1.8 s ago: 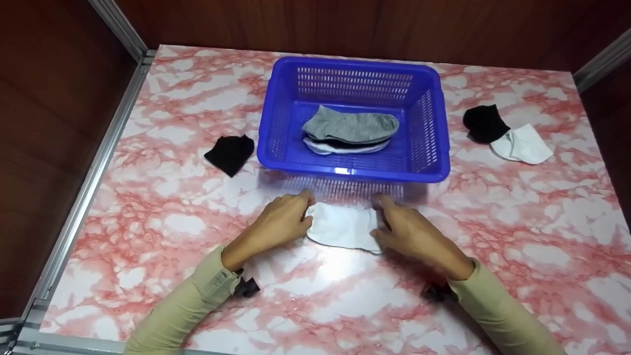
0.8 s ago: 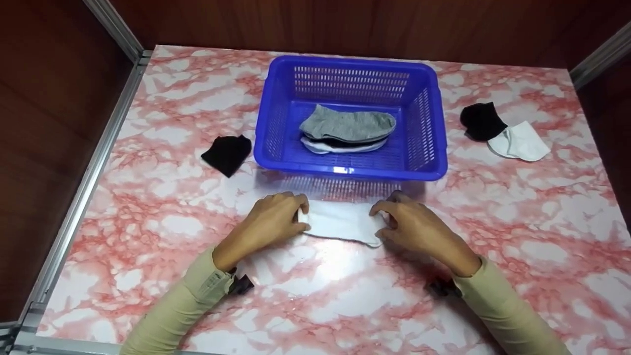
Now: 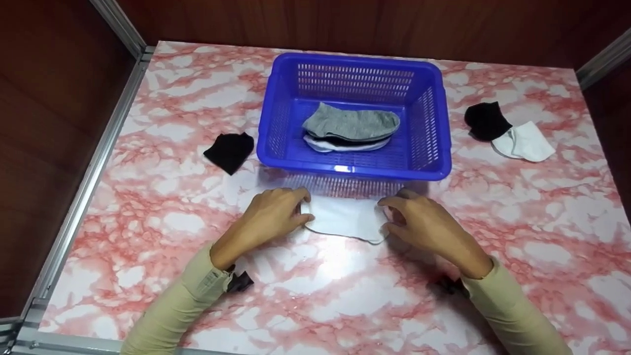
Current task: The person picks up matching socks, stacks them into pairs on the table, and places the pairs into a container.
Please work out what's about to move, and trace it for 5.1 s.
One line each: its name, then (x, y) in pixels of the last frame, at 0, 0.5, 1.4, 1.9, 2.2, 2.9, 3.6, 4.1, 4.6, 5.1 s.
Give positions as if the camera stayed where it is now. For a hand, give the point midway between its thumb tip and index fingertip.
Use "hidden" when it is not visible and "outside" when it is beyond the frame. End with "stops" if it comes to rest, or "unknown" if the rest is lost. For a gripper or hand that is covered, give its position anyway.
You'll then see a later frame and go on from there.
white ankle sock: (525, 143) (525, 143) (525, 143) (525, 143) (510, 140) (514, 143) (517, 139) (492, 150) (447, 188) (387, 214)
left hand: (316, 206) (317, 175) (306, 108) (298, 85) (296, 81) (280, 89) (280, 90) (280, 90) (282, 87) (314, 115)
right hand: (388, 216) (411, 199) (505, 132) (522, 119) (515, 135) (521, 136) (527, 131) (496, 138) (440, 171) (387, 204)

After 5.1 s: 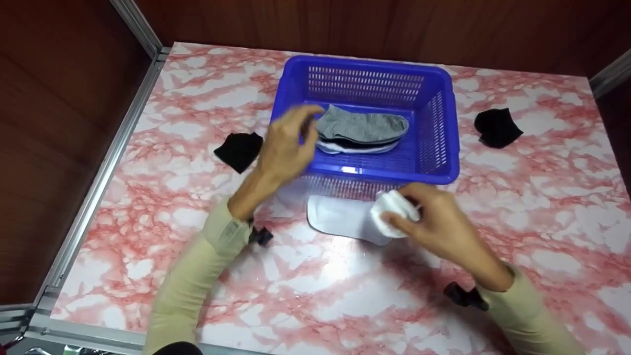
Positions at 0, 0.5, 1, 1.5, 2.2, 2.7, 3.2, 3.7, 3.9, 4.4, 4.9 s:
white ankle sock: (393, 212) (364, 225) (356, 232) (359, 220) (352, 218) (352, 214) (350, 218) (353, 218) (352, 225) (357, 212) (368, 172)
left hand: (324, 117) (352, 221) (355, 229) (342, 220) (328, 204) (325, 199) (322, 203) (326, 200) (324, 207) (325, 201) (332, 161)
right hand: (394, 206) (368, 219) (364, 223) (388, 212) (390, 209) (394, 204) (392, 215) (390, 211) (393, 216) (399, 206) (417, 159)

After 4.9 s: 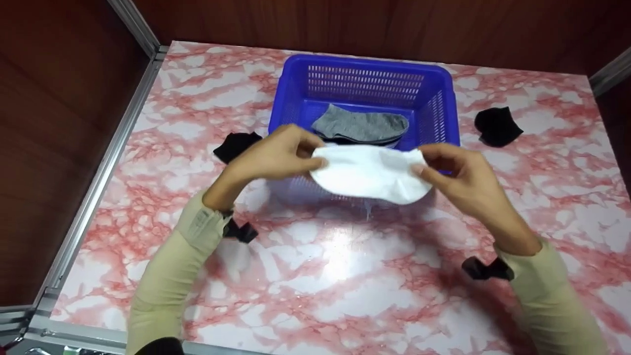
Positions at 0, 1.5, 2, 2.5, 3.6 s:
white ankle sock: (369, 173) (365, 119) (364, 118) (362, 124) (364, 125)
left hand: (333, 161) (335, 110) (336, 108) (336, 116) (331, 80)
right hand: (417, 159) (402, 111) (399, 116) (399, 120) (407, 96)

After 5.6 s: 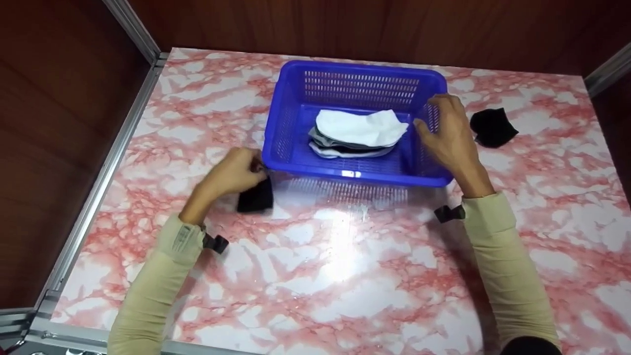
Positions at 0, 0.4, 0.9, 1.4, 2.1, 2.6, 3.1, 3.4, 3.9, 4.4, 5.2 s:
black ankle sock: (256, 194) (294, 225) (318, 230) (321, 228) (345, 232) (338, 231) (341, 222) (348, 223) (352, 229) (354, 231) (358, 220)
left hand: (272, 169) (305, 195) (324, 197) (329, 209) (339, 210) (334, 218) (322, 212) (317, 211) (320, 209) (330, 237) (327, 221)
right hand: (428, 108) (437, 103) (396, 162) (383, 188) (358, 217) (339, 224) (367, 221) (398, 220) (407, 230) (394, 247) (402, 229)

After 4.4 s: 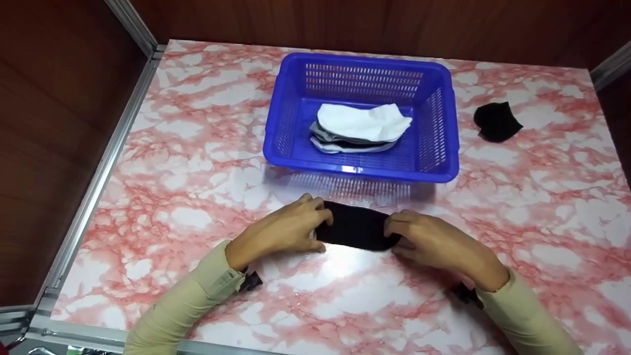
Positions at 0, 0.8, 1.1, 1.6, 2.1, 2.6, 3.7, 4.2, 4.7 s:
black ankle sock: (356, 227) (360, 216) (359, 220) (361, 209) (357, 224) stops
left hand: (332, 233) (329, 217) (333, 220) (336, 203) (335, 205) (337, 217) (341, 190) (329, 140) (309, 103)
right hand: (396, 243) (405, 225) (398, 225) (402, 208) (395, 218) (392, 229) (418, 211) (476, 151) (517, 110)

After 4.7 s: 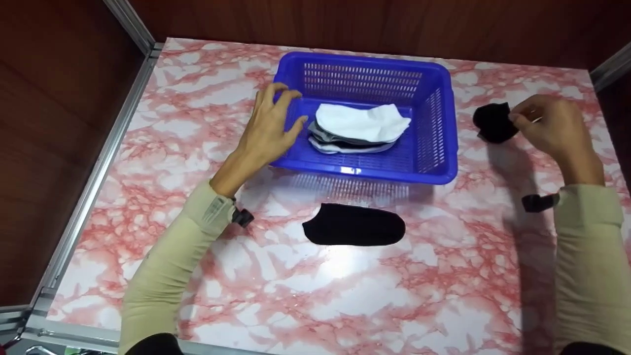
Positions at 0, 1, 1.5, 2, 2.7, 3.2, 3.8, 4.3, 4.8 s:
black ankle sock: (495, 122) (490, 125) (486, 124) (493, 122) (456, 155) (396, 204) (371, 221) (375, 226) (375, 231)
left hand: (307, 103) (287, 94) (287, 95) (287, 96) (290, 91) (308, 115) (358, 224) (367, 224) (374, 226)
right hand: (516, 111) (505, 117) (501, 116) (510, 116) (479, 152) (417, 199) (394, 201) (390, 205) (384, 209)

